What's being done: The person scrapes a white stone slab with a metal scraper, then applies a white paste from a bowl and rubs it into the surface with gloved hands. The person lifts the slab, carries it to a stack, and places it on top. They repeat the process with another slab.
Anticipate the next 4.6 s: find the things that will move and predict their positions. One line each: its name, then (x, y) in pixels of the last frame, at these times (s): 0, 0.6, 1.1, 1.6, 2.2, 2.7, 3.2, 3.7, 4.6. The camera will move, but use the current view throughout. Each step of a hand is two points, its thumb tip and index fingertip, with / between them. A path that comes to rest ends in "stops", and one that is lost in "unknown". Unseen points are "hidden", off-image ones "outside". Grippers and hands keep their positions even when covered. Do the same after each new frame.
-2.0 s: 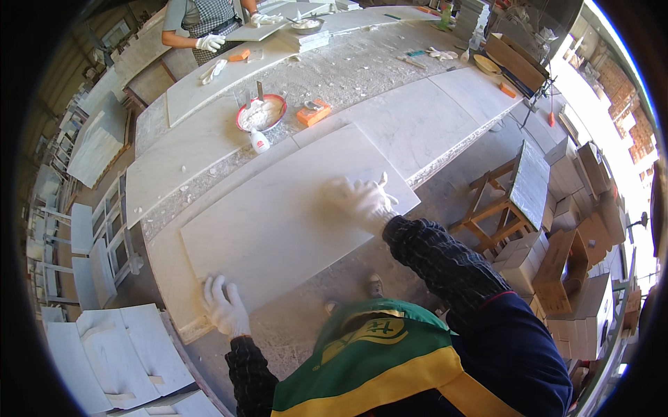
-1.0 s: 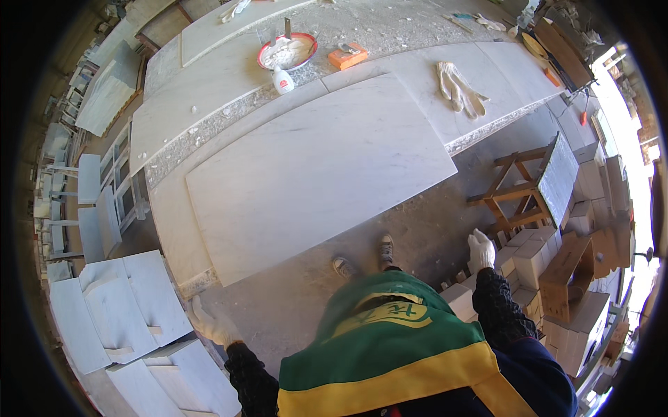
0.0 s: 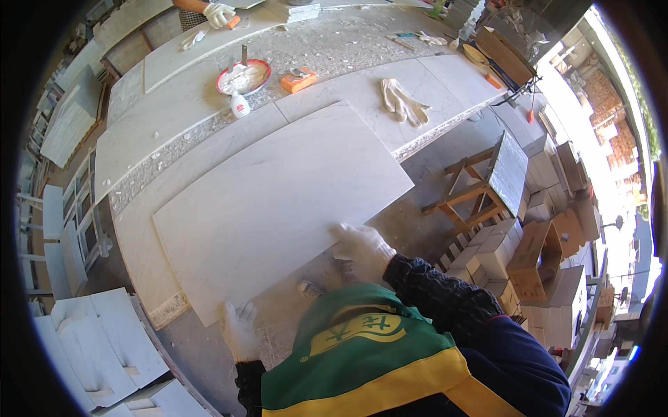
left hand: (223, 305)/(230, 301) (219, 309)/(227, 303) (216, 309)/(223, 305) (215, 310)/(219, 307) (233, 311)/(244, 309) (254, 328)/(248, 320) (245, 312)/(235, 296) (247, 313)/(245, 308) (251, 308)/(252, 304)
right hand: (342, 243)/(332, 230) (409, 209)/(414, 222) (398, 177)/(403, 175) (395, 177)/(396, 177) (393, 270)/(389, 263) (354, 262)/(348, 256) (333, 227)/(319, 230) (337, 250)/(331, 241) (345, 279)/(342, 252)

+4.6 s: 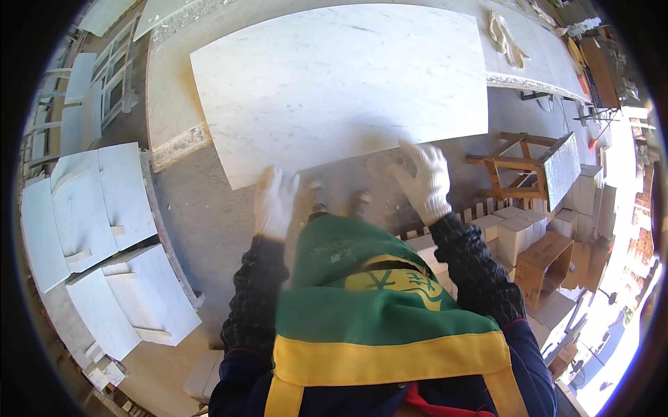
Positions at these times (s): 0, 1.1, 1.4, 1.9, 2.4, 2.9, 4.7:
white marble slab: (344, 85) (344, 88) (349, 84) (346, 84) (345, 79) (347, 80) (359, 83)
left hand: (273, 171)/(275, 166) (275, 174)/(282, 167) (271, 173)/(275, 167) (274, 170)/(277, 166) (286, 173)/(284, 163) (272, 181)/(270, 171) (225, 178)/(266, 175)
right hand: (391, 171)/(399, 141) (322, 109)/(319, 59) (342, 157)/(336, 126) (449, 181)/(445, 188) (396, 194)/(394, 179) (409, 136)/(400, 131) (299, 208)/(291, 197)

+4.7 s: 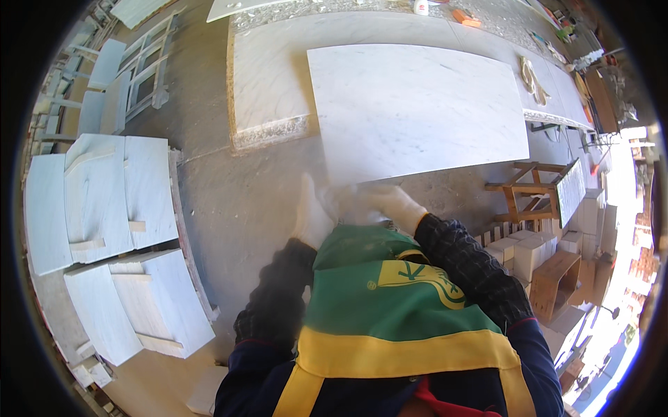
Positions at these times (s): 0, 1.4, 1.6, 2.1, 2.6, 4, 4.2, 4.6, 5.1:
white marble slab: (420, 109) (398, 123) (390, 123) (405, 118) (424, 113) (248, 210) (205, 229) (181, 254) (161, 247)
left hand: (306, 176)/(344, 180) (310, 179)/(309, 183) (306, 182)/(304, 184) (284, 185)/(278, 188) (249, 68)/(255, 74) (182, 326)/(190, 313) (198, 348)/(205, 334) (213, 358)/(217, 348) (177, 357)/(183, 346)
right hand: (370, 215)/(359, 205) (435, 73)/(447, 53) (486, 81)/(500, 71) (506, 176)/(487, 167) (502, 165)/(488, 161) (363, 118)/(358, 115) (250, 135)/(258, 137) (168, 146)/(167, 160) (165, 144)/(161, 156)

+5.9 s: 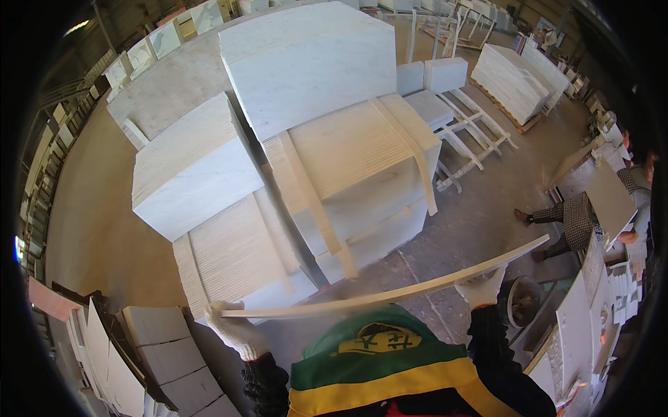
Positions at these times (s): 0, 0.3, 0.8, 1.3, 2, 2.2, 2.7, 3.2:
white marble slab: (381, 297) (369, 264) (363, 155) (349, 138) (332, 98) (318, 80) stops
left hand: (211, 306)/(227, 310) (171, 299)/(202, 298) (231, 202)/(230, 198) (248, 173)/(245, 165) (215, 97)/(208, 117) (216, 102)/(200, 123) (291, 273)/(293, 269) (321, 297)/(323, 295)
right hand: (504, 267)/(481, 258) (495, 216)/(475, 212) (451, 111)/(434, 111) (425, 96)/(411, 101) (416, 89)/(403, 94) (412, 94)/(397, 98) (378, 255)/(372, 263) (373, 294)/(368, 289)

